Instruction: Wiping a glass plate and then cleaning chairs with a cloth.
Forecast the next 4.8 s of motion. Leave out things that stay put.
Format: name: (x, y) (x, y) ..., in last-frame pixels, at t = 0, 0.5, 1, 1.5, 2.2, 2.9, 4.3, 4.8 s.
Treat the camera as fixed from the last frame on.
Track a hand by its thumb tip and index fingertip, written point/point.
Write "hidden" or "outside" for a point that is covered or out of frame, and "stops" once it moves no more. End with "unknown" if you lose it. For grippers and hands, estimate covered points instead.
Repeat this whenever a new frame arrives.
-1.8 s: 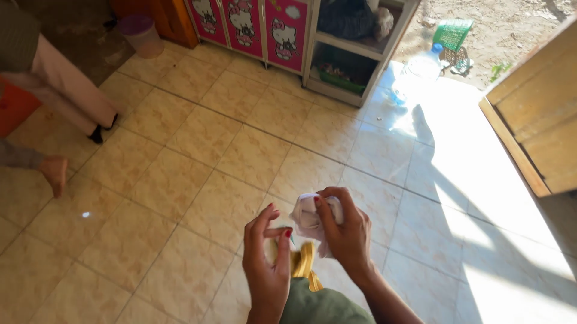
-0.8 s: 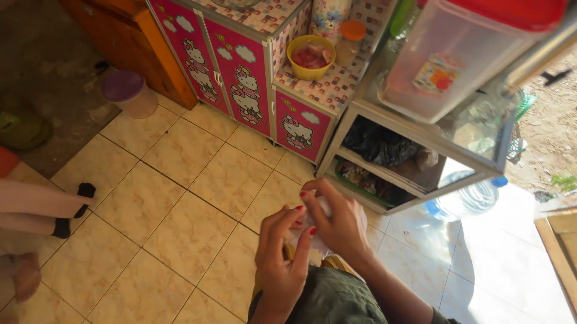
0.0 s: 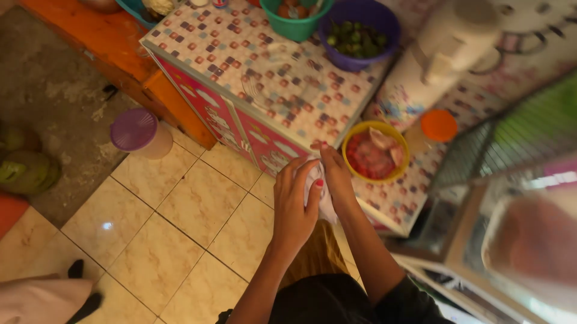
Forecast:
white cloth: (320, 189) (319, 171) (321, 182) (357, 244) outside outside outside outside
clear glass plate with octagonal ridges: (284, 76) (284, 76) (289, 110) (343, 278) outside outside hidden hidden
left hand: (317, 183)/(316, 161) (303, 146)/(301, 133) (307, 174)/(302, 156) (342, 272)/(325, 252) outside outside outside outside
right hand: (325, 148)/(312, 148) (319, 141)/(312, 146) (315, 157)/(312, 158) (331, 218)/(331, 226) outside outside outside outside

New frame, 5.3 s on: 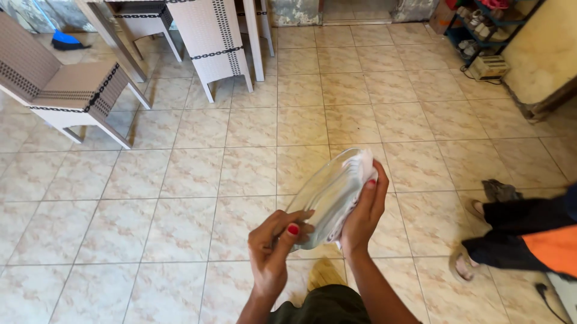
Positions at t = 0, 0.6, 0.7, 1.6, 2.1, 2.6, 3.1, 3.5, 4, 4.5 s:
white cloth: (353, 189) (284, 35) (273, 30) outside outside outside outside outside outside outside
clear glass plate with octagonal ridges: (326, 200) (269, 60) (257, 47) outside outside outside outside outside outside outside
left hand: (296, 224)/(307, 213) (255, 74)/(261, 70) (240, 59)/(246, 55) outside outside outside outside outside outside outside
right hand: (375, 180)/(372, 160) (290, 28)/(284, 20) (278, 20)/(272, 12) outside outside outside outside outside outside outside

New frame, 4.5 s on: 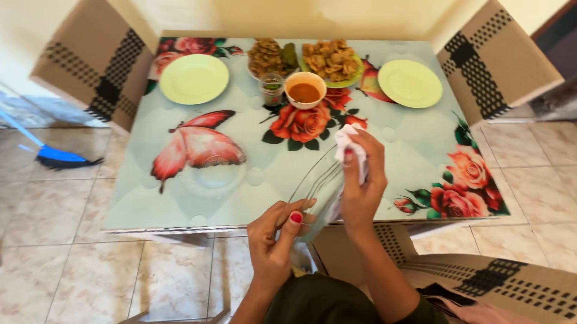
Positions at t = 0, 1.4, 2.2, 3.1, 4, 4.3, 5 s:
white cloth: (350, 157) (370, 172) (349, 109) (417, 115) (391, 117) (398, 105) (401, 105)
clear glass plate with octagonal ridges: (320, 191) (329, 141) (346, 131) (379, 125) (359, 107) (367, 142) (361, 113)
left hand: (297, 211)/(308, 200) (275, 110)/(302, 123) (324, 144)/(326, 149) (348, 140)/(349, 141) (334, 117)/(340, 124) (341, 157)/(344, 154) (338, 119)/(344, 125)
right hand: (349, 152)/(351, 136) (376, 156)/(375, 153) (323, 111)/(325, 96) (424, 118)/(424, 105) (363, 125)/(371, 107) (373, 110)/(374, 96) (399, 105)/(405, 94)

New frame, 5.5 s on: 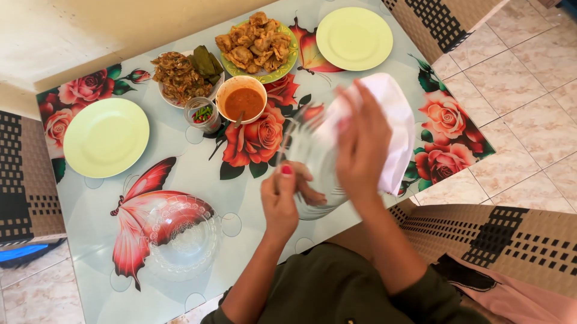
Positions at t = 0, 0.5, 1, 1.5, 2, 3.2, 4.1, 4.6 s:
white cloth: (379, 126) (345, 165) (369, 178) (357, 172) (377, 122) (338, 156) (385, 191) (397, 201)
clear glass plate with octagonal ridges: (320, 157) (298, 126) (324, 186) (318, 157) (329, 161) (347, 161) (387, 154) (390, 220)
left hand: (283, 166)/(304, 173) (234, 148)/(254, 146) (265, 151)/(282, 176) (270, 146)/(296, 140) (278, 171)/(297, 143) (283, 173)/(310, 131) (351, 181)/(348, 128) (326, 212)/(356, 183)
right hand: (337, 127)/(336, 97) (298, 183)/(295, 160) (364, 165)/(357, 127) (335, 190)/(315, 166) (353, 136)/(379, 112) (341, 175)/(322, 151) (395, 193)/(389, 170) (380, 196)/(398, 176)

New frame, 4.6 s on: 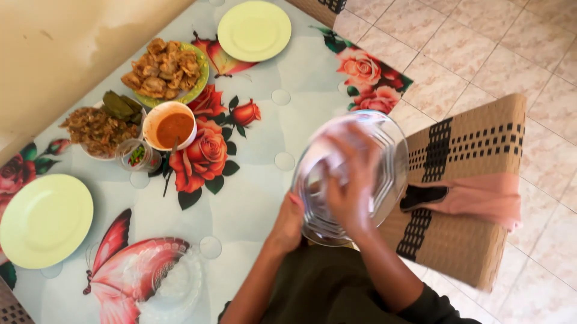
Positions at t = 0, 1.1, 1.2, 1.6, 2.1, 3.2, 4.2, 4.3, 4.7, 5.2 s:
white cloth: (341, 157) (354, 216) (361, 214) (364, 236) (369, 238) (389, 227) (332, 234) (332, 229) (359, 235) (364, 243)
clear glass plate with octagonal ridges: (349, 178) (337, 258) (336, 260) (334, 270) (338, 267) (340, 264) (335, 241) (338, 242) (316, 226) (310, 221)
left hand: (291, 201)/(308, 164) (304, 256)/(313, 245) (302, 262)/(319, 241) (300, 267)/(322, 249) (306, 262)/(323, 254) (303, 271)/(328, 247) (278, 242)/(307, 201) (281, 248)/(305, 208) (258, 238)/(287, 191) (251, 226)/(278, 189)
right hand: (327, 162)/(329, 136) (338, 229)/(330, 211) (353, 225)/(346, 205) (343, 237)/(333, 220) (325, 244)/(324, 225) (375, 231)/(384, 213) (320, 230)/(330, 214) (332, 218)/(342, 207) (331, 226)/(336, 217) (327, 237)/(330, 226)

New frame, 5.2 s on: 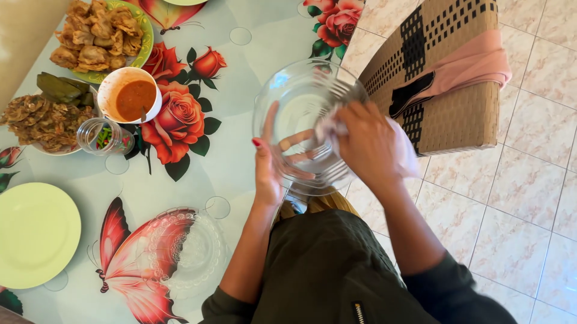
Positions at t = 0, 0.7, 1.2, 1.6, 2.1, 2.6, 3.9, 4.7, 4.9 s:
white cloth: (370, 137) (376, 72) (350, 136) (363, 130) (386, 112) (375, 96) (362, 116) (353, 167) (355, 193)
clear glass plate with octagonal ridges: (311, 126) (332, 128) (294, 100) (284, 97) (277, 84) (322, 118) (333, 62) (325, 203) (309, 206)
left hand: (251, 142)/(268, 106) (277, 146)/(294, 103) (235, 141)/(245, 93) (233, 140)/(232, 90) (236, 141)/(222, 89) (274, 143)/(281, 110) (337, 161)/(322, 137) (306, 176)/(312, 132) (285, 182)/(289, 150)
right hand: (330, 143)/(331, 131) (371, 79)/(417, 52) (340, 151)/(327, 134) (355, 147)/(338, 136) (368, 133)/(358, 113) (358, 132)/(354, 76) (360, 113)/(368, 96) (341, 173)/(335, 158) (342, 191)/(341, 181)

